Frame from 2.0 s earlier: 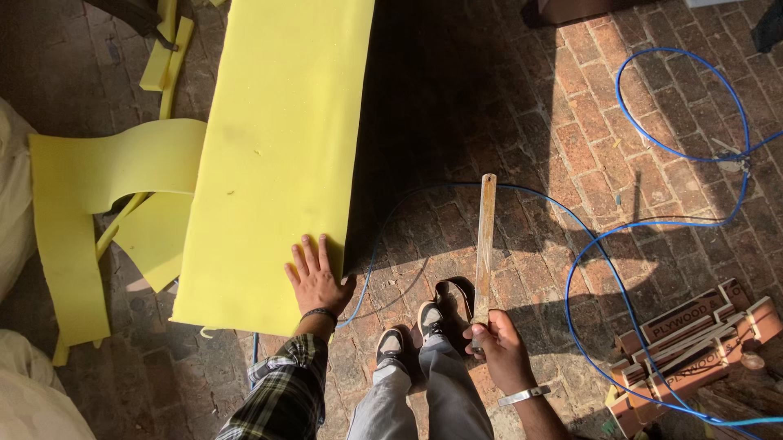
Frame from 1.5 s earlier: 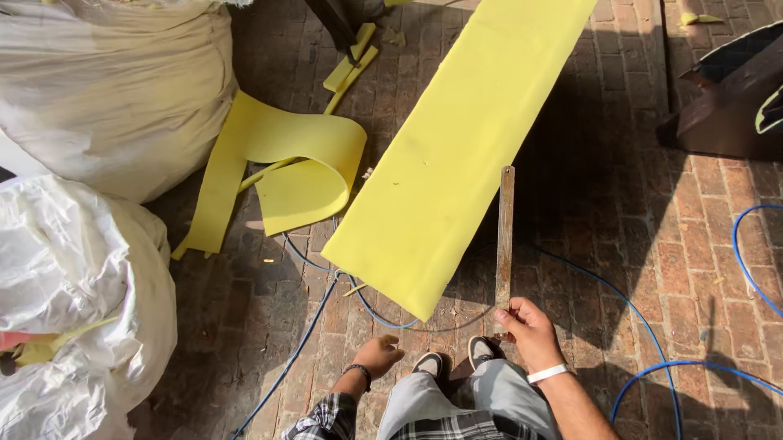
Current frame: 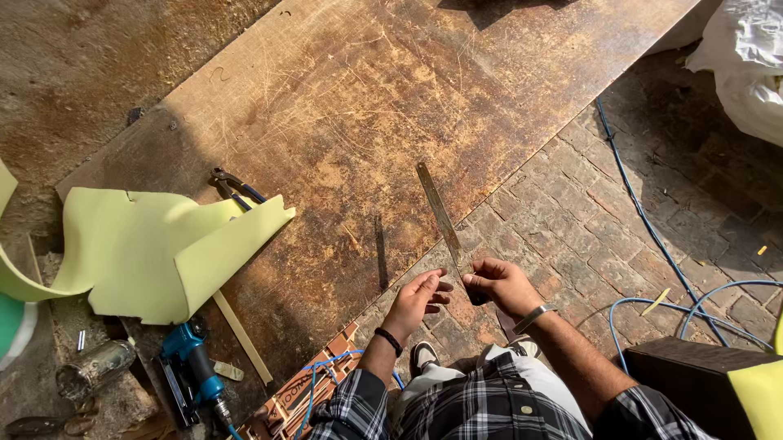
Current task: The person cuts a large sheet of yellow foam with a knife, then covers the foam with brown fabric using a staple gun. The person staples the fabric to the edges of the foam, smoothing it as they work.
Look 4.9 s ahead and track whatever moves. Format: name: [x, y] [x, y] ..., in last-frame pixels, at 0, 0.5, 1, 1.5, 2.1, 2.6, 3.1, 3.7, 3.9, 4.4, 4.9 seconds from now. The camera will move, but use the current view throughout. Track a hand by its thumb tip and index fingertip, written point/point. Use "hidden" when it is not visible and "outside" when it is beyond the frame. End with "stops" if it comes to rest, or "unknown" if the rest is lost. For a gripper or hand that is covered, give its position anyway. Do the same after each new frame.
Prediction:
long flat metal knife blade: [447, 229] [414, 167] [404, 143] stops
brown leather-like fabric sheet: [520, 4] [520, 4] [520, 4] [520, 4] outside outside [479, 56] [408, 107] [395, 140] [428, 185] [516, 321]
left hand: [432, 282]/[439, 276] [425, 197]/[433, 197] [412, 167]/[392, 179] [419, 166]/[416, 169] [421, 158]/[418, 161] [442, 131]/[438, 134] [436, 122]/[429, 125] [375, 184]/[380, 181] [343, 209]/[326, 197] [427, 265]/[420, 215] outside
right hand: [468, 278]/[468, 280] [513, 179]/[509, 177] [566, 16]/[569, 6] [526, 7]/outside outside outside [491, 152]/[479, 154] [479, 146]/[475, 155] [458, 233]/[457, 256] [530, 274]/[530, 284] [513, 346]/[538, 294]

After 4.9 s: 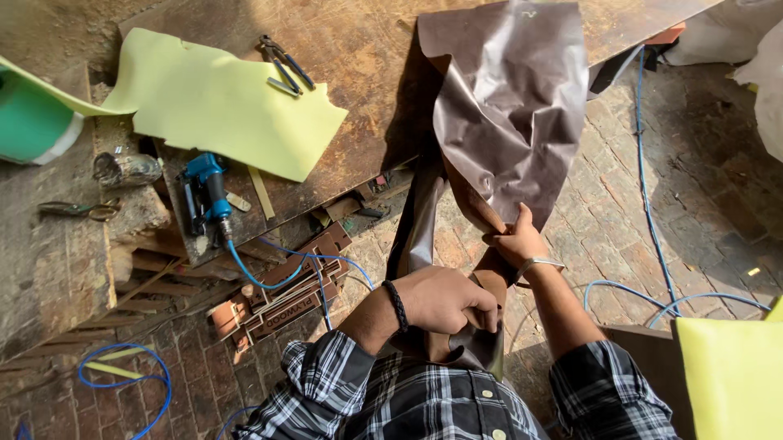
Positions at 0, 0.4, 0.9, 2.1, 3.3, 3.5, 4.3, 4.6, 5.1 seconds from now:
brown leather-like fabric sheet: [495, 165] [367, 279] [161, 409] [146, 435] outside outside outside outside outside
blue pneumatic staple gun: [206, 192] [206, 192] [206, 192] [368, 392] outside outside outside outside outside
left hand: [466, 323]/[493, 326] [341, 354]/[354, 310] [174, 382]/[178, 376] [168, 406]/[176, 399] outside outside outside outside outside
right hand: [488, 235]/[524, 197] [365, 349]/[347, 351] [260, 226]/[273, 204] [382, 397]/[390, 396] unknown

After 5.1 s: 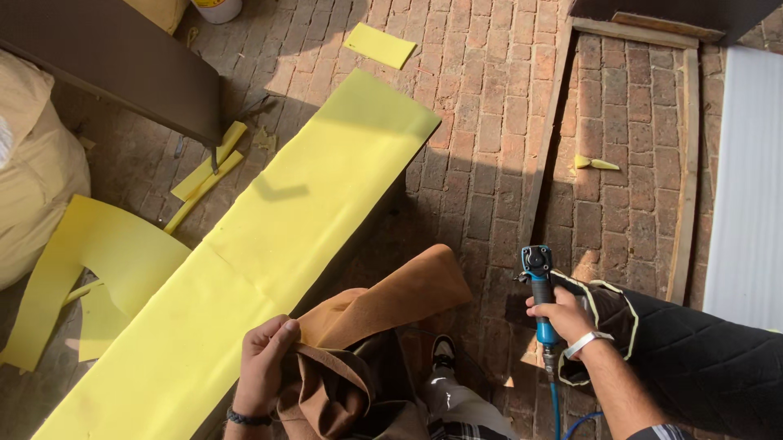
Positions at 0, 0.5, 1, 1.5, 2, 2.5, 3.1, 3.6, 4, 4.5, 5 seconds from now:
brown leather-like fabric sheet: [358, 354] [349, 260] [390, 221] [390, 293] [212, 275] [292, 212] [394, 207] [426, 184] [421, 185] [416, 187] [414, 181]
blue pneumatic staple gun: [540, 290] [511, 146] [391, 108] [380, 111] stops
left hand: [291, 322]/[290, 346] [313, 219]/[308, 239] [346, 205]/[344, 228] [308, 253]/[318, 266] outside outside [365, 157]/[338, 155] [437, 179]/[442, 173] [430, 159]/[423, 158] [422, 159]/[422, 162] [432, 146]/[435, 139]
right hand: [536, 308]/[533, 301] [511, 172]/[512, 155] [410, 111]/[390, 109] [399, 219]/[382, 220] [420, 47]/[411, 49] [442, 154]/[426, 154] [463, 226]/[451, 222] [462, 152]/[453, 128] [460, 140]/[460, 134] [444, 132]/[443, 127] [443, 131]/[440, 126]

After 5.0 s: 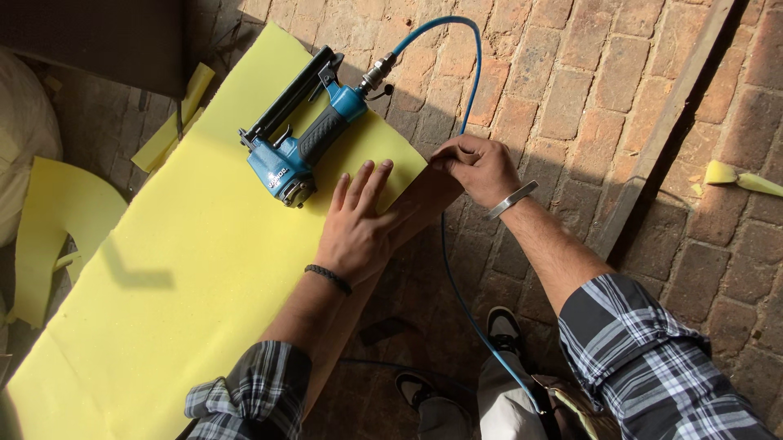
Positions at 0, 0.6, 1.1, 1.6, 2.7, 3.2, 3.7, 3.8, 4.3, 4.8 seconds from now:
brown leather-like fabric sheet: [361, 287] [366, 285] [372, 294] [369, 295] [347, 298] [344, 297] [365, 285] [372, 273] outside outside
blue pneumatic staple gun: [303, 134] [303, 134] [301, 136] [343, 112] [459, 220] [447, 230] [475, 277] [467, 291] [358, 413] outside
left hand: [402, 221]/[411, 205] [407, 215]/[421, 190] [400, 202]/[402, 164] [395, 214]/[422, 186] [399, 207]/[398, 156] [400, 206]/[397, 156] [402, 208]/[404, 158] [396, 216]/[401, 161] outside outside
right hand: [445, 165]/[440, 156] [453, 152]/[447, 140] [326, 191]/[294, 143] [368, 132]/[340, 98] [442, 227]/[447, 225] [434, 240]/[439, 237] [455, 283]/[463, 274] [450, 306]/[458, 296] [340, 427]/[357, 408] outside

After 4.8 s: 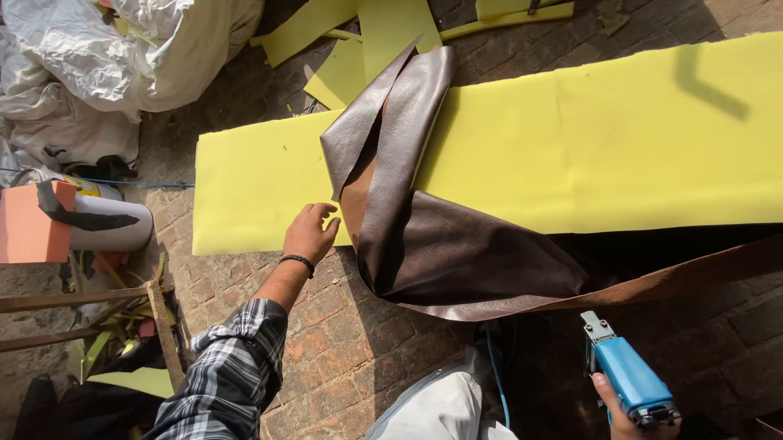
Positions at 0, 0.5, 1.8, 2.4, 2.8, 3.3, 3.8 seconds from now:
brown leather-like fabric sheet: [434, 238] [444, 234] [339, 320] [316, 261] [298, 250] [298, 247] [320, 251]
blue pneumatic staple gun: [626, 373] [465, 437] [313, 409] [236, 303] [220, 285] [225, 285] [285, 357]
left hand: [335, 221]/[334, 210] [379, 198]/[393, 193] [211, 306]/[207, 299] [203, 254]/[200, 252] [202, 248]/[197, 245] [203, 248]/[199, 245] [209, 288]/[201, 272]
right hand: [592, 378]/[625, 370] [447, 435]/outside [296, 407]/[310, 409] [221, 308]/[234, 302] [211, 288]/[225, 277] [219, 288]/[232, 277] [284, 366]/[294, 348]

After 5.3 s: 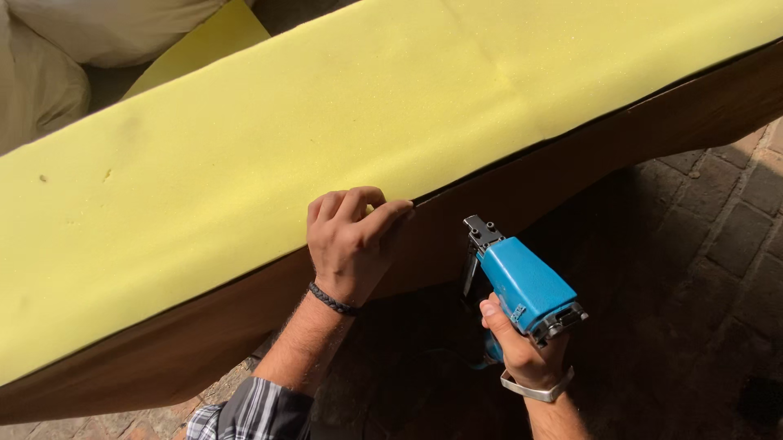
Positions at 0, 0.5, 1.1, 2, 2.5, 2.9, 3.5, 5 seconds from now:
brown leather-like fabric sheet: [422, 238] [381, 263] [378, 282] [350, 238] [334, 259] [277, 308] stops
blue pneumatic staple gun: [520, 284] [487, 271] [496, 300] [477, 276] [454, 258] [350, 298] [207, 365] [687, 229]
left hand: [402, 205]/[399, 200] [401, 203]/[395, 202] [387, 205]/[382, 193] [391, 214]/[395, 210] [391, 223]/[393, 220] [194, 294]/[153, 284] [72, 354]/outside [470, 182]/[444, 99]
right hand: [479, 304]/[487, 306] [459, 290]/[470, 302] [467, 317]/[479, 314] [449, 296]/[457, 285] [424, 278]/[431, 256] [333, 321]/[350, 334] [210, 380]/[205, 357] [645, 237]/[658, 235]

